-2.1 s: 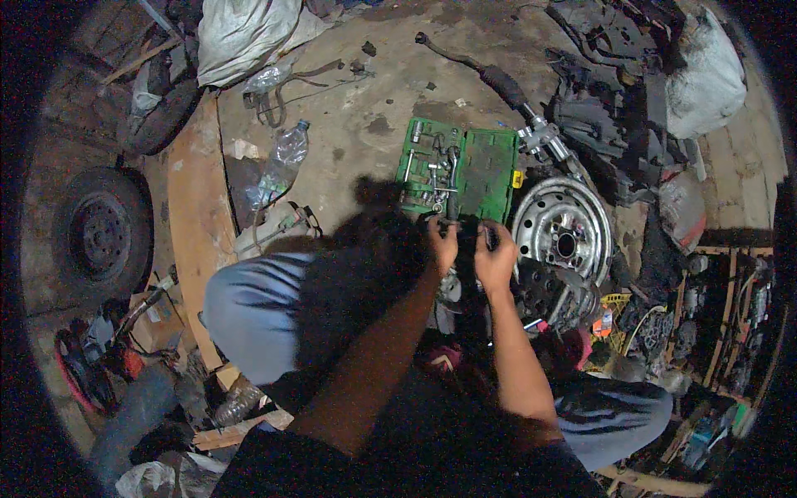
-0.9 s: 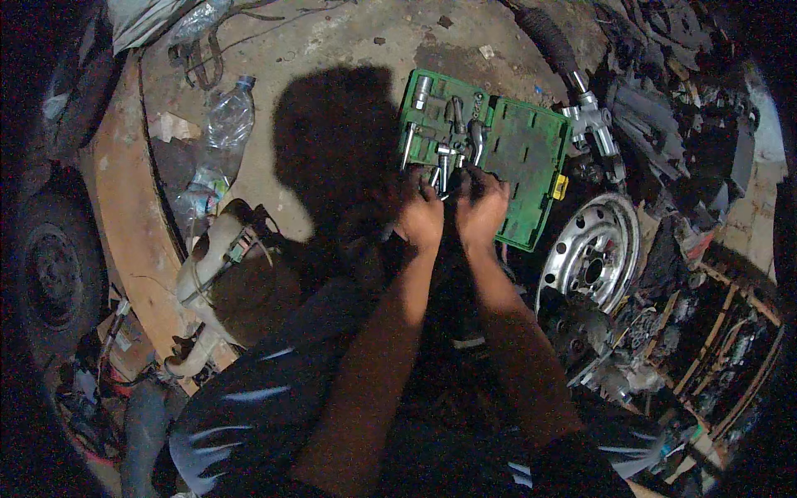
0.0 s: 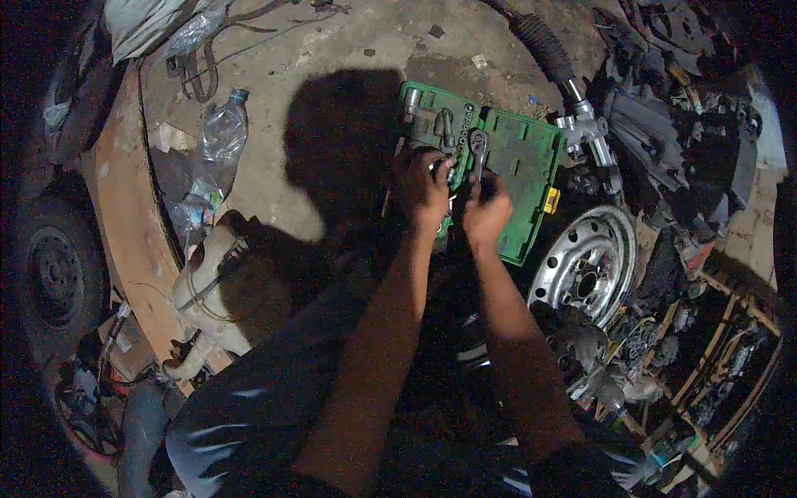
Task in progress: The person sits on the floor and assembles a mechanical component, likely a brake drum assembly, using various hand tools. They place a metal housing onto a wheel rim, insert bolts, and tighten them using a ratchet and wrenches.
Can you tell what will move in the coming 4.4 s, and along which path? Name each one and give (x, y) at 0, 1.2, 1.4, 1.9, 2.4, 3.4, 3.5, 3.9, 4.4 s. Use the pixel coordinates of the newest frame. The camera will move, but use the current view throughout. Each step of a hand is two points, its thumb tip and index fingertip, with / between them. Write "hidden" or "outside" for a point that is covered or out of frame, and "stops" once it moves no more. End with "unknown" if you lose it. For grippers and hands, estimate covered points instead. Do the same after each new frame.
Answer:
small chrome socket: hidden (633, 377) (629, 393) (584, 369) (592, 368) (609, 366) (605, 368) (595, 378) (599, 371)
left hand: (446, 164)/(439, 158) (636, 378)/(637, 362) (629, 393)/(628, 382) (568, 347)/(577, 329) (562, 349)/(568, 326) (577, 361)/(582, 347) (585, 372)/(588, 357) (591, 388)/(594, 373) (549, 262)/(522, 233)
right hand: (475, 180)/(484, 176) (628, 389)/(639, 369) (625, 403)/(631, 387) (583, 377)/(589, 367) (576, 371)/(586, 364) (606, 372)/(611, 365) (603, 376)/(608, 368) (595, 384)/(599, 373) (602, 378)/(603, 359)

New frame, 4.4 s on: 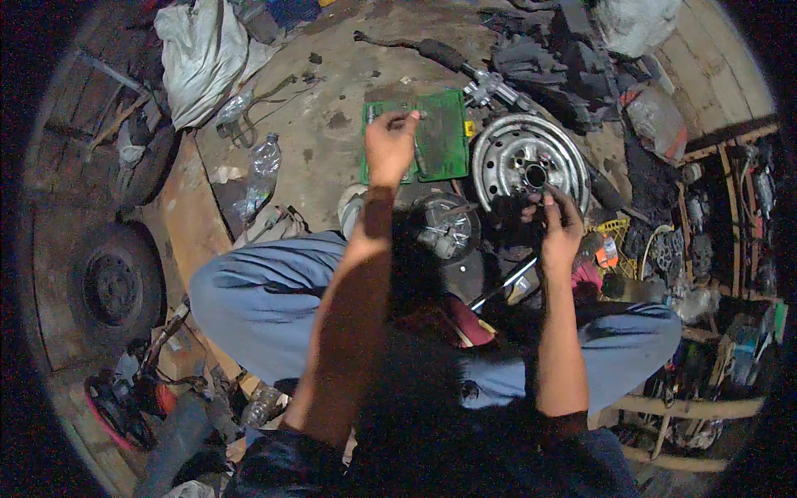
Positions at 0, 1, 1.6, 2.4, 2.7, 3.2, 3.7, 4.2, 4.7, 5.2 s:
left hand: (417, 114)/(407, 116) (381, 169)/(372, 171) (401, 195)/(397, 194) (402, 195)/(394, 193) (405, 194)/(399, 189) (403, 181)/(395, 178) (390, 188)/(389, 189) (399, 185)/(387, 181) (400, 193)/(387, 196) (391, 188)/(383, 194)
right hand: (548, 195)/(544, 187) (407, 163)/(406, 155) (399, 172)/(409, 164) (403, 186)/(411, 183) (407, 186)/(414, 187) (424, 179)/(426, 177) (436, 149)/(436, 156) (404, 150)/(409, 152) (416, 145)/(413, 134) (409, 157)/(409, 140)

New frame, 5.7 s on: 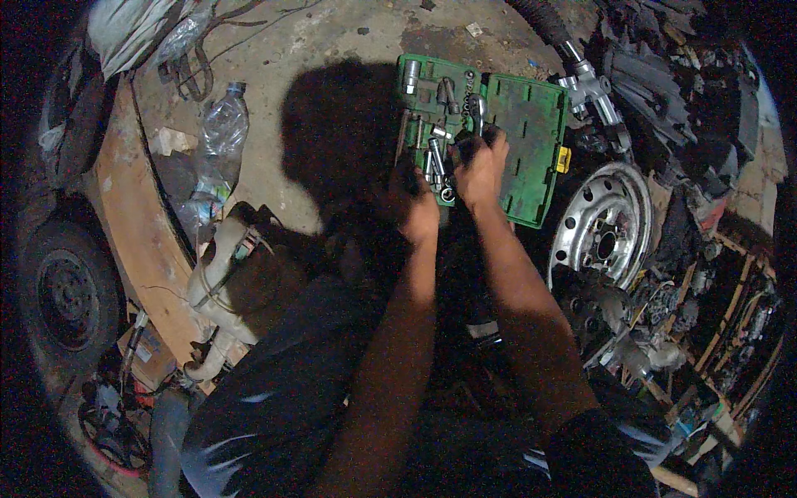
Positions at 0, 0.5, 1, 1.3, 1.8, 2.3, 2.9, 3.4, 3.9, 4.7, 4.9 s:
short chrome socket: hidden (489, 164) (699, 416) (691, 452) (677, 464) (681, 448) (683, 433) (615, 339) (625, 342) (648, 348) (597, 301)
left hand: (417, 182)/(402, 180) (410, 160)/(403, 155) (725, 359)/(713, 342) (695, 447)/(696, 426) (680, 462)/(682, 448) (684, 454)/(683, 442) (682, 442)/(684, 424) (591, 335)/(611, 290) (571, 313)/(593, 280) (718, 331)/(729, 266) (728, 263)/(724, 163)
right hand: (456, 151)/(465, 139) (501, 161)/(503, 160) (690, 419)/(711, 415) (679, 468)/(698, 462) (666, 470)/(692, 466) (669, 452)/(684, 446) (675, 440)/(685, 428) (617, 343)/(625, 332) (604, 330)/(612, 318) (642, 358)/(651, 344) (590, 313)/(601, 301)

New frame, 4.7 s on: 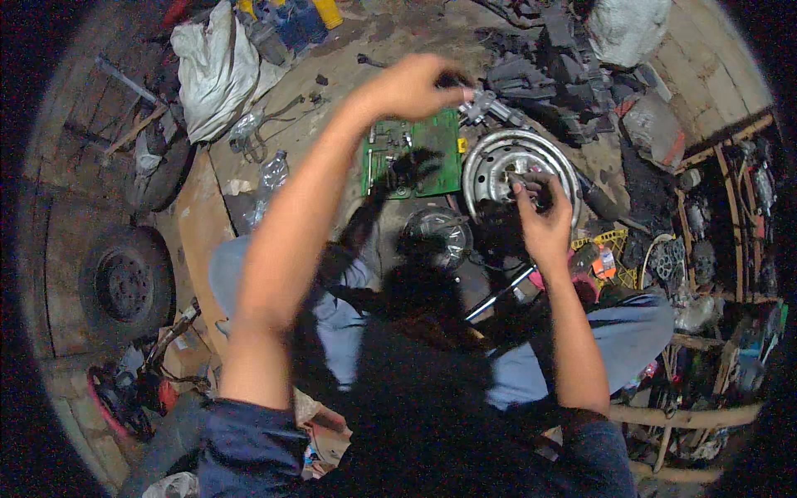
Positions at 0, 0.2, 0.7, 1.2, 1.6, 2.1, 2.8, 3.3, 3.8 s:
green socket set case: (412, 154) (412, 154) (412, 154) (412, 154) (412, 154) (412, 154) (405, 153) (398, 145) (398, 145)
short chrome socket: (517, 181) (452, 169) (419, 190) hidden hidden hidden hidden hidden hidden
left hand: (470, 99)/(465, 82) (388, 78)/(387, 66) (376, 180)/(378, 176) (387, 176)/(388, 168) (379, 175)/(376, 167) (368, 187)/(370, 179) (377, 200)/(376, 179) (356, 193)/(354, 189) (356, 203)/(349, 200)
right hand: (516, 188)/(523, 180) (450, 177)/(460, 171) (420, 194)/(427, 193) (410, 172)/(415, 167) (414, 161)/(420, 160) (435, 191)/(437, 188) (420, 199)/(417, 184) (428, 192)/(429, 186) (444, 205)/(448, 202)

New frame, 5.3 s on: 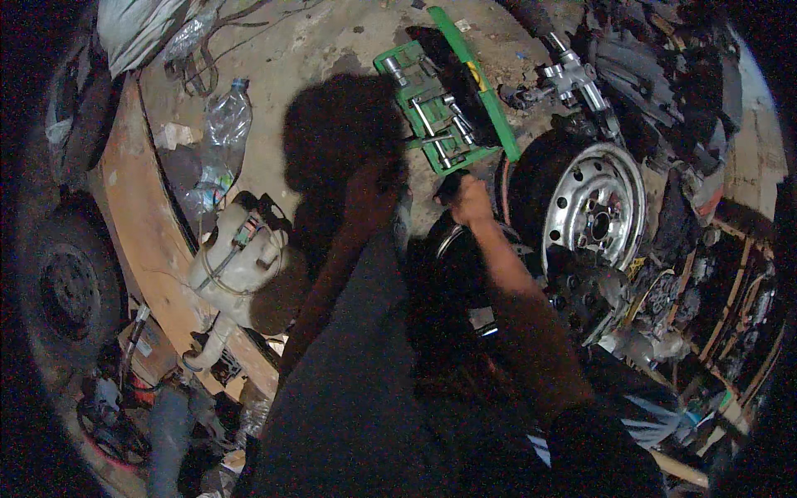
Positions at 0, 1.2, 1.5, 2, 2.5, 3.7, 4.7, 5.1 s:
knurled chrome socket: hidden (708, 364) (701, 383) (695, 396) (693, 400) (696, 399) (601, 304) (606, 311)
right hand: (442, 204)/(455, 190) (716, 368)/(712, 352) (700, 394)/(708, 369) (687, 405)/(708, 394) (685, 404)/(706, 399) (686, 409)/(698, 412) (606, 313)/(611, 306) (607, 317)/(612, 312)

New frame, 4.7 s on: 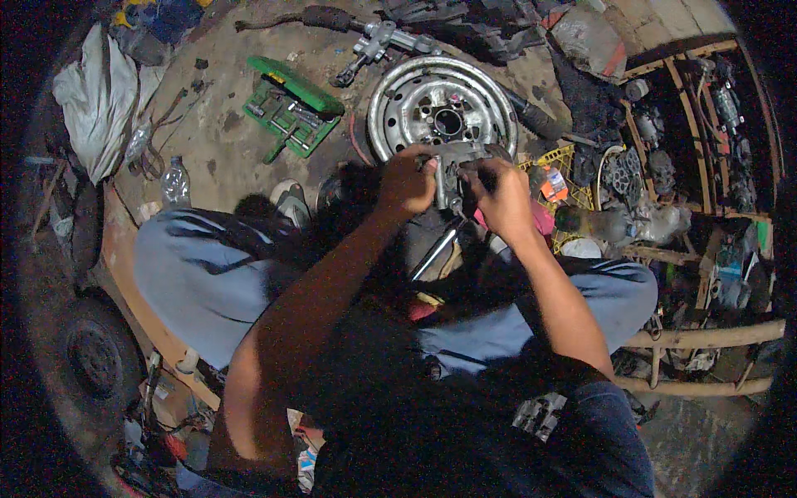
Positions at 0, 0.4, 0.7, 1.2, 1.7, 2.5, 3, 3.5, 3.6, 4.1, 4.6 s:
green socket set case: (293, 106) (293, 106) (293, 106) (293, 106) (293, 106) (293, 106) (293, 106) (293, 106) (293, 106) (293, 106) (299, 86)
knurled chrome socket: (461, 172) (465, 172) (465, 172) (455, 170) (454, 176) (454, 175) (435, 158) (435, 142) (437, 125) (333, 138) hidden
left hand: (432, 163)/(432, 156) (439, 168)/(429, 153) (439, 169)/(430, 156) (436, 165)/(431, 158) (436, 165)/(430, 155) (417, 152)/(408, 146) (428, 150)/(432, 140) (380, 112)/(387, 114) (307, 83)/(323, 86) (105, 111)/(116, 114) (283, 160)/(278, 153)
right hand: (473, 177)/(476, 169) (470, 177)/(474, 171) (470, 178)/(473, 172) (468, 177)/(474, 164) (461, 182)/(467, 163) (463, 177)/(471, 164) (448, 171)/(450, 149) (438, 152)/(446, 135) (438, 131)/(449, 114) (333, 136)/(336, 133) (339, 83)/(346, 85)

